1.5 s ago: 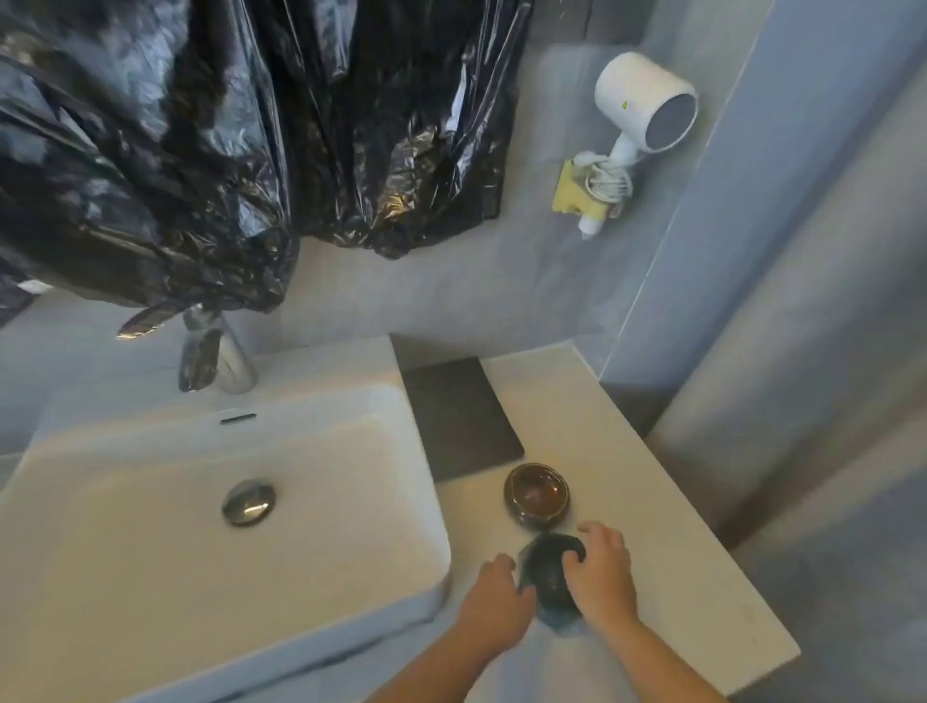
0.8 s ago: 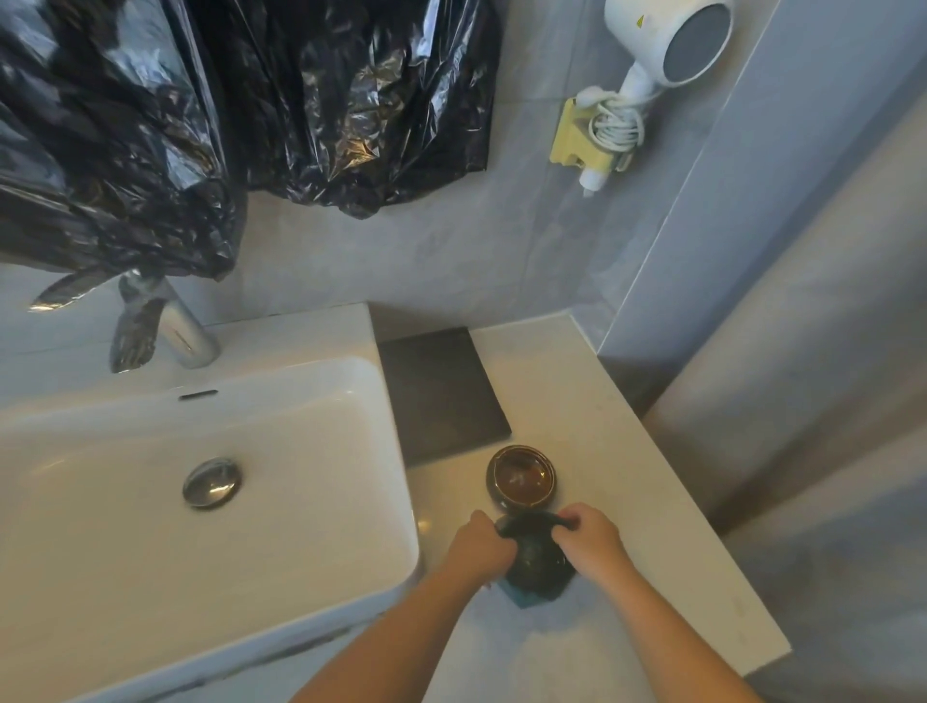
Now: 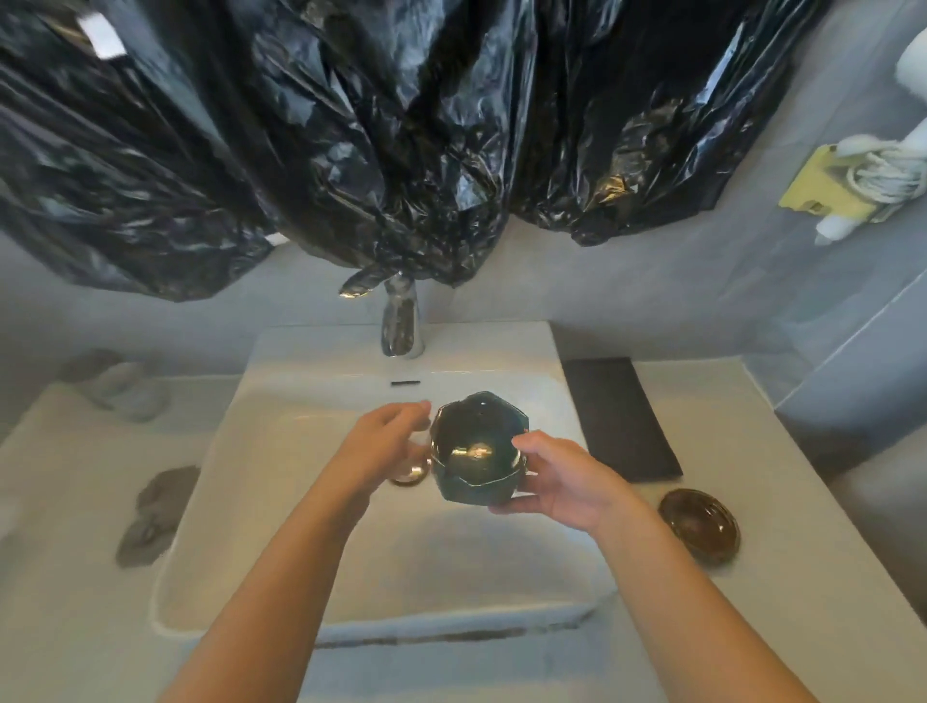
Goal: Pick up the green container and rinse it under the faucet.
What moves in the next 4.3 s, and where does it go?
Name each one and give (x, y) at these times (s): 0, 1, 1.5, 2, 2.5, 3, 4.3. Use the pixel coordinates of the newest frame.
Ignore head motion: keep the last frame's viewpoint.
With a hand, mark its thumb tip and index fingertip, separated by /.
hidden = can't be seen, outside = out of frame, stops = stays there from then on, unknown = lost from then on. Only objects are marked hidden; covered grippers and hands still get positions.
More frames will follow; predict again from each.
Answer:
green hexagonal container: (478, 449) (409, 406) (397, 420) stops
left hand: (428, 403)/(436, 410) (324, 286)/(345, 270) (369, 444)/(387, 426) (404, 456)/(403, 440) (393, 381)/(412, 396) (387, 396)/(398, 424) (389, 386)/(413, 403)
right hand: (507, 447)/(492, 447) (424, 408)/(420, 402) (415, 420)/(401, 422) (415, 394)/(401, 397) (401, 382)/(387, 387) (403, 383)/(382, 391) (400, 391)/(397, 377)

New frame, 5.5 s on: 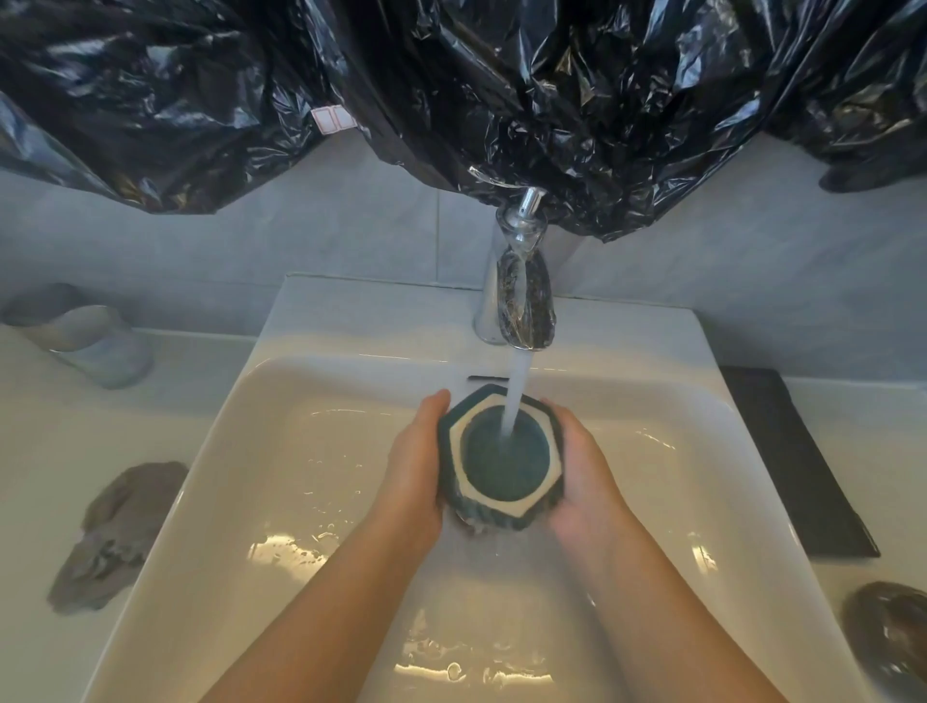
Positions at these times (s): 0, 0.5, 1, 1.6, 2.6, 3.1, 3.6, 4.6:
green hexagonal container: (501, 455) (497, 448) (474, 441) (479, 437) (489, 435) (511, 434) (501, 444) (502, 442)
left hand: (451, 388)/(486, 411) (472, 389)/(509, 424) (461, 419)/(453, 397) (459, 420)/(472, 381) (484, 485)/(481, 484) (507, 496)/(498, 474) (504, 506)/(526, 420) (507, 513)/(539, 457)
right hand: (528, 394)/(503, 411) (539, 403)/(535, 451) (517, 407)/(500, 378) (511, 400)/(519, 407) (518, 399)/(510, 394) (569, 391)/(490, 395) (539, 401)/(478, 399) (542, 402)/(475, 401)

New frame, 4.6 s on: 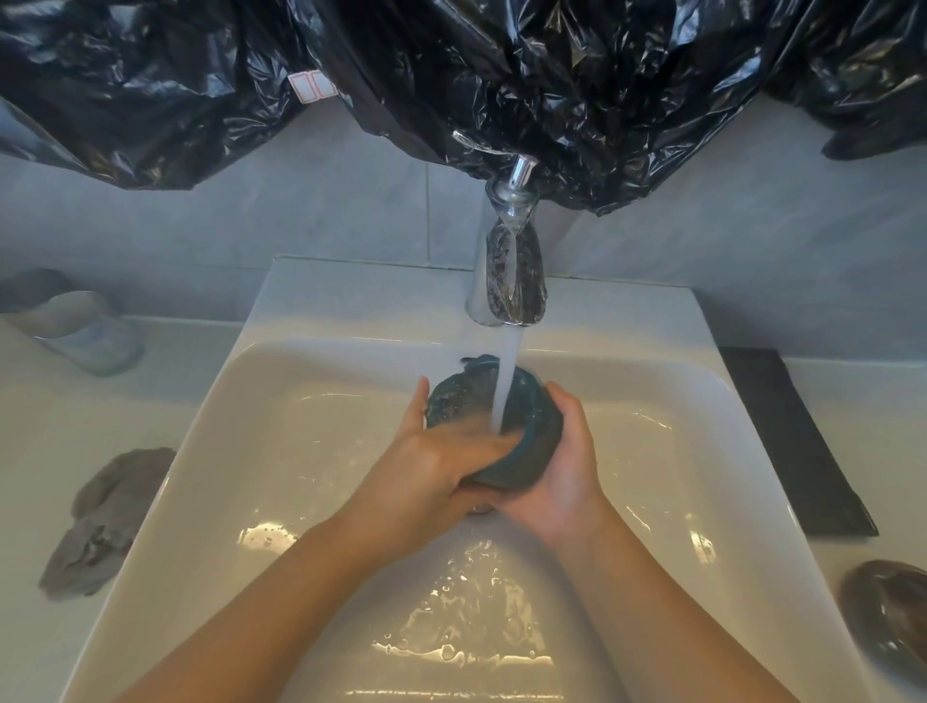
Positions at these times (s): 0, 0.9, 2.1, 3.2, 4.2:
green hexagonal container: (495, 423) (508, 425) (515, 425) (477, 406) (519, 412)
left hand: (500, 494)/(532, 438) (514, 483)/(500, 432) (489, 464)/(502, 448) (508, 456)/(513, 421) (502, 469)/(477, 452)
right hand: (536, 382)/(468, 382) (548, 378)/(484, 383) (564, 365)/(496, 374) (511, 386)/(457, 376) (573, 362)/(493, 364)

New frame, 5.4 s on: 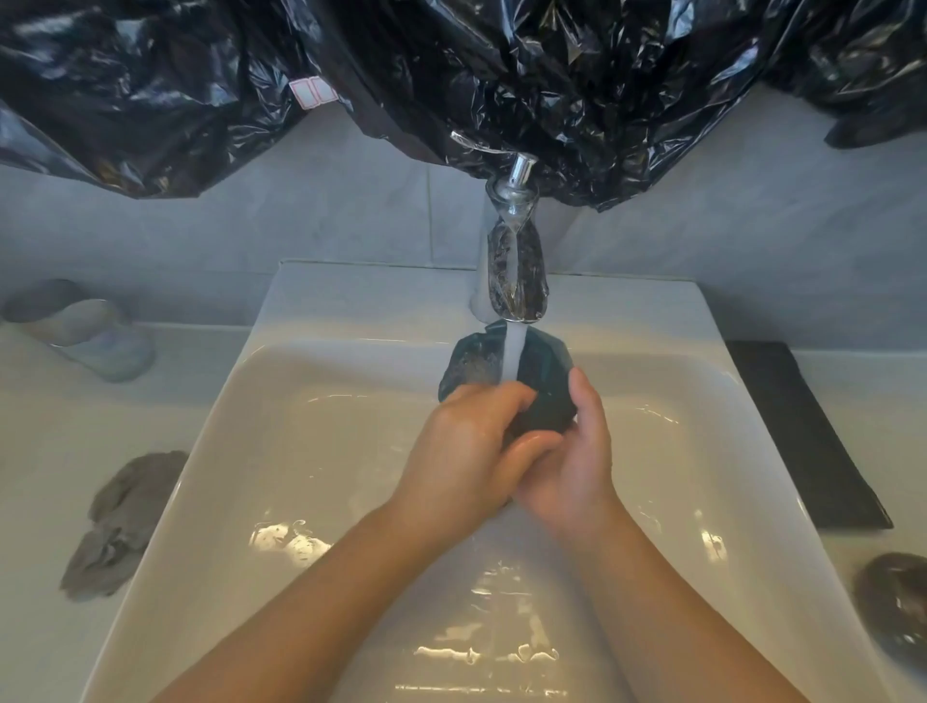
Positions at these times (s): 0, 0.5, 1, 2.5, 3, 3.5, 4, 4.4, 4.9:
green hexagonal container: (508, 384) (511, 406) (518, 407) (512, 416) (508, 404) (504, 411) (503, 399) (506, 395) (523, 404)
left hand: (553, 427)/(528, 420) (474, 448)/(493, 432) (528, 449)/(486, 448) (515, 484)/(534, 403) (509, 457)/(514, 433) (502, 470)/(486, 460) (505, 456)/(503, 449) (527, 443)/(506, 444) (491, 463)/(503, 431)
right hand: (564, 375)/(504, 363) (557, 366)/(493, 363) (564, 367)/(500, 360) (552, 371)/(490, 367) (556, 367)/(484, 363) (542, 381)/(481, 372) (539, 367)/(477, 360) (541, 374)/(483, 359) (569, 363)/(495, 366)

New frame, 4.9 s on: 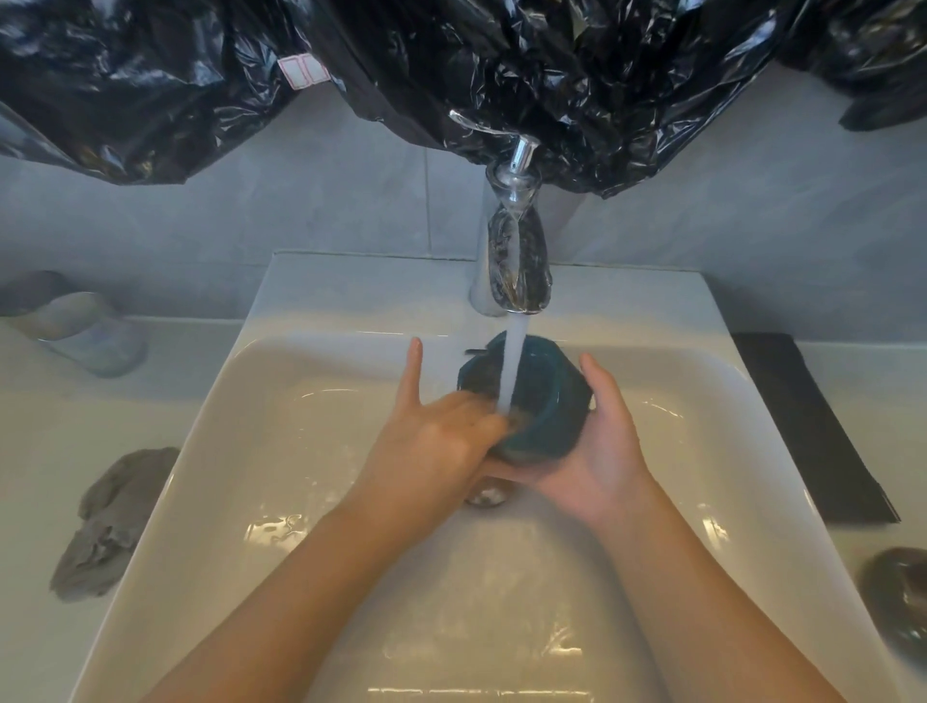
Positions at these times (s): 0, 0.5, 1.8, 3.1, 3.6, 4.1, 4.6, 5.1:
green hexagonal container: (524, 399) (515, 405) (515, 409) (474, 420) (488, 426) (503, 428) (504, 429) (502, 419)
left hand: (492, 458)/(504, 426) (497, 480)/(483, 429) (530, 464)/(529, 447) (529, 439)/(517, 431) (483, 381)/(520, 394) (488, 368)/(525, 398) (481, 370)/(515, 403) (490, 372)/(529, 387)
right hand: (572, 356)/(495, 359) (563, 359)/(490, 360) (563, 369)/(495, 369) (502, 390)/(457, 386) (493, 385)/(470, 370) (496, 385)/(485, 364) (503, 400)/(494, 357) (516, 372)/(492, 363)

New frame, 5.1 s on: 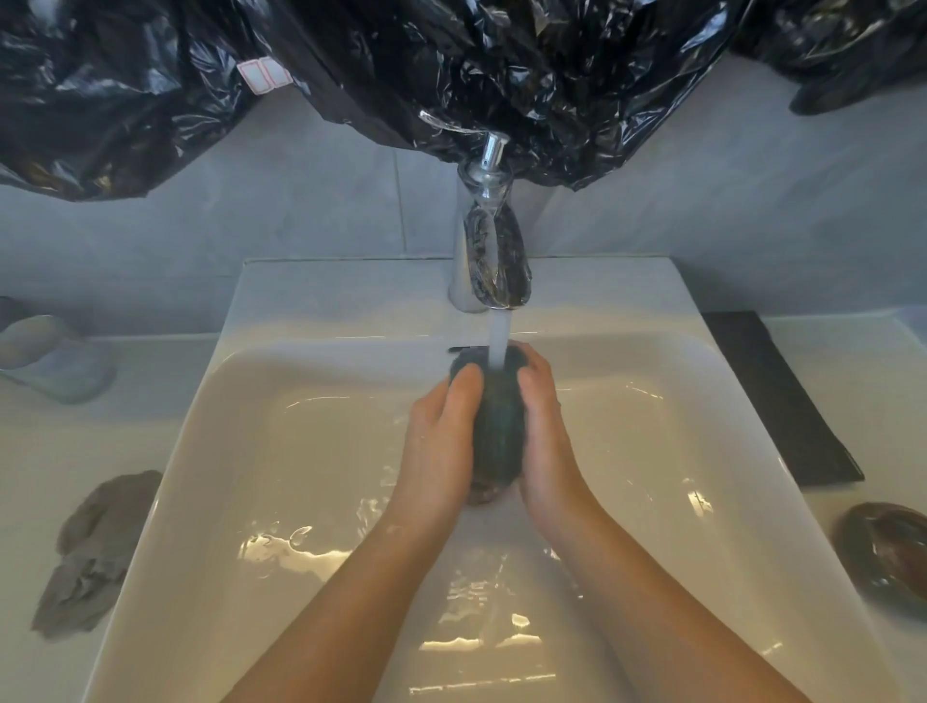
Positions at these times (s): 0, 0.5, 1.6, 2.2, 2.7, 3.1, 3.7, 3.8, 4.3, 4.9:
green hexagonal container: (491, 415) (489, 411) (496, 418) (502, 417) (510, 412) (508, 415) (496, 427) (494, 425) (502, 418) (502, 408)
left hand: (477, 369)/(515, 382) (477, 380)/(511, 396) (474, 357)/(514, 379) (471, 352)/(514, 376) (499, 380)/(523, 408) (478, 348)/(522, 371) (440, 352)/(481, 378) (440, 357)/(474, 381) (477, 352)/(460, 369) (512, 467)/(503, 395)
right hand: (502, 368)/(477, 360) (488, 383)/(470, 353) (498, 379)/(480, 350) (498, 377)/(478, 338) (502, 356)/(460, 371) (503, 393)/(484, 344) (525, 349)/(483, 379) (517, 358)/(491, 386) (520, 393)/(507, 398) (523, 386)/(494, 382)

